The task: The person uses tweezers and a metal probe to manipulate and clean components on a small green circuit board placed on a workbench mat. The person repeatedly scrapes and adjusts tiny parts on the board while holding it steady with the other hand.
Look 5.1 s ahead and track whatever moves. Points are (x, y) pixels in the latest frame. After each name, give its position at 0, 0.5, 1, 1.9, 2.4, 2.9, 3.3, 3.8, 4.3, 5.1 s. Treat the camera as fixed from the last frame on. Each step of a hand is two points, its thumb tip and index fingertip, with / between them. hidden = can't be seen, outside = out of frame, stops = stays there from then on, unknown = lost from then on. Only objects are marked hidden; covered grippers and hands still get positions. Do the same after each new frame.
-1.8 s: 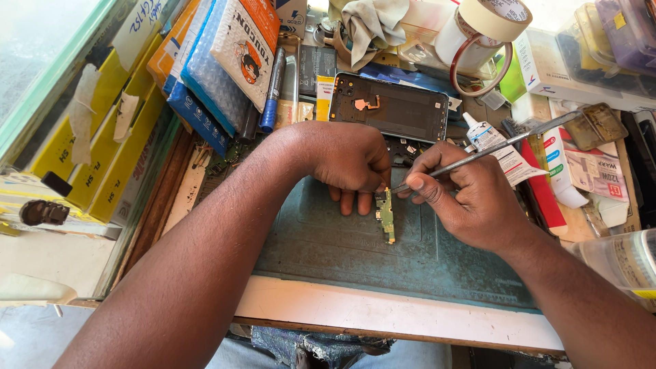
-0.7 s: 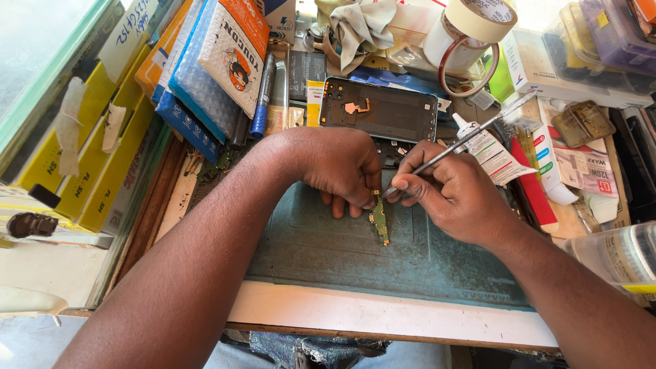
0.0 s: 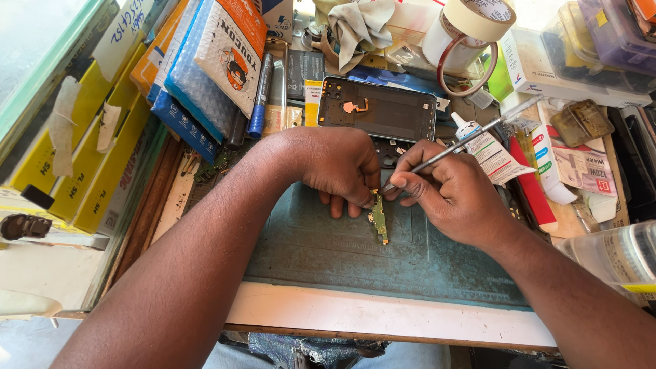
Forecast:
small green circuit board: (378, 217) (379, 217) (378, 217) (377, 218) (377, 217) (377, 219) (377, 218) (380, 216) (420, 145) (421, 139)
long metal probe with blade tip: (459, 145) (459, 145) (456, 147) (456, 146) (455, 147) (461, 147) (460, 148) (519, 146) (484, 181) (485, 177)
left hand: (367, 206)/(365, 205) (365, 206)/(363, 205) (366, 205)/(364, 204) (364, 206)/(362, 206) (366, 205)/(363, 204) (366, 206)/(364, 207) (364, 204)/(363, 205) (369, 200)/(368, 202) (405, 128)/(408, 132) (403, 133)/(406, 135)
right hand: (398, 178)/(400, 179) (398, 179)/(402, 180) (396, 186)/(400, 186) (396, 183)/(398, 183) (394, 185)/(397, 187) (397, 181)/(399, 181) (397, 187)/(397, 187) (434, 151)/(432, 150) (436, 157)/(456, 139) (441, 146)/(459, 129)

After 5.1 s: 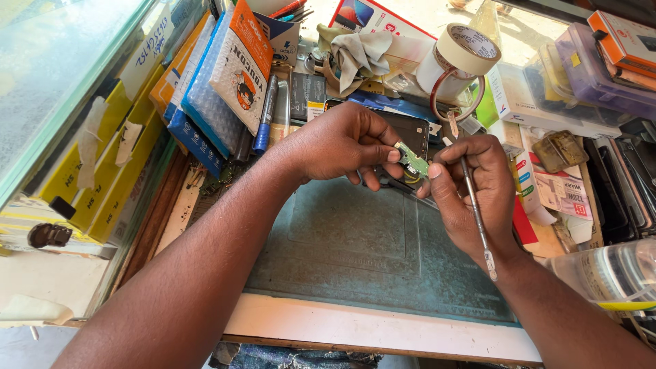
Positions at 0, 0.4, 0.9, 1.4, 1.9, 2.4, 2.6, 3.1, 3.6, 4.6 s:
small green circuit board: (414, 161) (387, 204) (365, 226) stops
long metal probe with blade tip: (473, 197) (465, 195) (443, 181) (437, 171) (433, 173) (434, 171) (437, 171) (426, 175) (428, 174) (425, 180)
left hand: (397, 155)/(400, 157) (365, 183)/(366, 191) (359, 211)/(345, 215) (355, 210)/(344, 217) stops
right hand: (432, 167)/(448, 153) (430, 171)/(428, 152) (400, 197)/(386, 198) (390, 201)/(385, 205) (385, 207)/(380, 213) (386, 204)/(383, 208) (387, 203)/(382, 205) (383, 215)/(382, 219) (383, 214)/(382, 219) (380, 221)/(379, 220)

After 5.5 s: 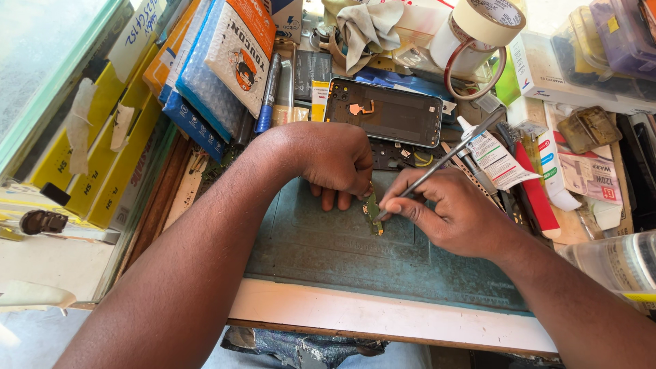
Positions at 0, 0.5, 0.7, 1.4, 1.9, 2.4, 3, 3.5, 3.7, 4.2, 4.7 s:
long metal probe with blade tip: (441, 163) (440, 161) (439, 161) (441, 161) (445, 159) (447, 158) (435, 161) (452, 150) (447, 157) (450, 173) (450, 163)
right hand: (389, 207)/(390, 207) (390, 205)/(389, 208) (391, 204)/(389, 207) (395, 205)/(399, 207) (394, 198)/(395, 203) (395, 196)/(396, 199) (398, 185)/(393, 188) (397, 184)/(389, 186) (395, 189)/(387, 190) (390, 198)/(383, 192) (393, 194)/(386, 192)

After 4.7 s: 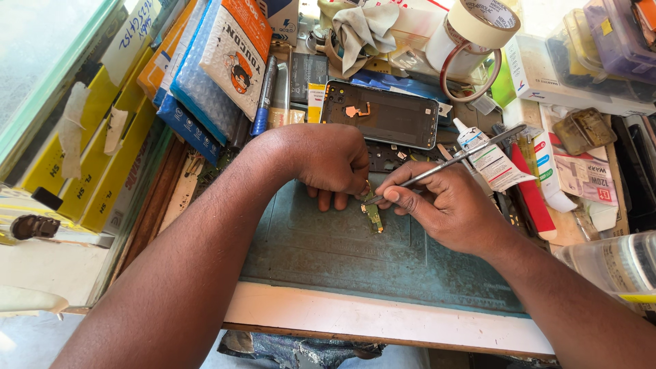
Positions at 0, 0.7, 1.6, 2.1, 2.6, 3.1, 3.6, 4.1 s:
small green circuit board: (371, 209) (375, 208) (385, 196) (386, 198) (380, 201) (384, 204) (369, 203) (367, 207)
long metal probe with blade tip: (447, 164) (450, 167) hidden hidden hidden (483, 201) (470, 209) (476, 205)
left hand: (360, 192)/(345, 200) (361, 190)/(347, 198) (376, 182)/(366, 183) (385, 195)/(365, 188) (381, 199)/(370, 194) (376, 207)/(376, 197) (363, 209)/(371, 197) (357, 209)/(377, 193)

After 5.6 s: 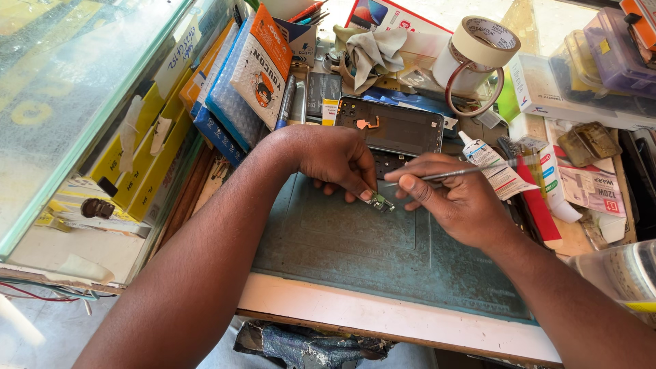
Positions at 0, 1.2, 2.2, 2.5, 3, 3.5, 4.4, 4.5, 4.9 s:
small green circuit board: (377, 201) (363, 203) stops
left hand: (366, 199)/(366, 197) (361, 204)/(328, 194) (361, 206)/(333, 194) (361, 204)/(334, 194) (360, 206)/(334, 195) (360, 206)/(334, 194) (347, 218)/(353, 199) stops
right hand: (407, 182)/(391, 176) (396, 199)/(398, 197) (395, 199)/(395, 198) (396, 200)/(395, 200) (402, 193)/(401, 192) (400, 195)/(401, 197) stops

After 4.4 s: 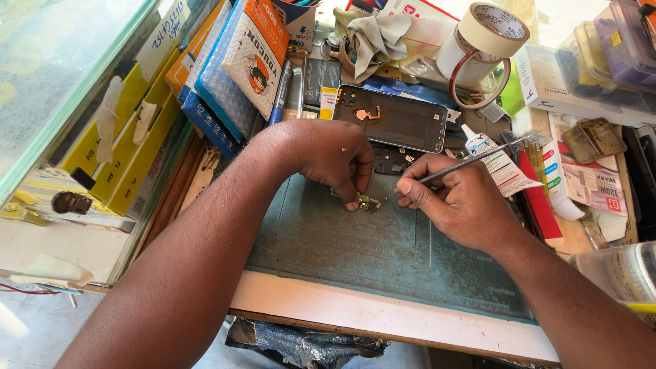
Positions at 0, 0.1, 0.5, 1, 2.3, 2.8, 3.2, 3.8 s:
long metal probe with blade tip: (463, 163) (462, 162) (463, 166) (464, 170) (467, 166) (455, 177) (458, 174) (429, 140)
left hand: (348, 212)/(354, 192) (348, 212)/(353, 192) (349, 213)/(353, 192) (357, 210)/(356, 191) (357, 208)/(358, 192) (358, 207)/(358, 191) (357, 205)/(357, 190) (351, 186)/(351, 178)
right hand: (403, 186)/(407, 190) (402, 187)/(407, 190) (402, 190)/(406, 193) (398, 194)/(402, 197) (399, 196)/(405, 193) (400, 200)/(405, 197) (401, 197)/(408, 198) (427, 165)/(434, 185)

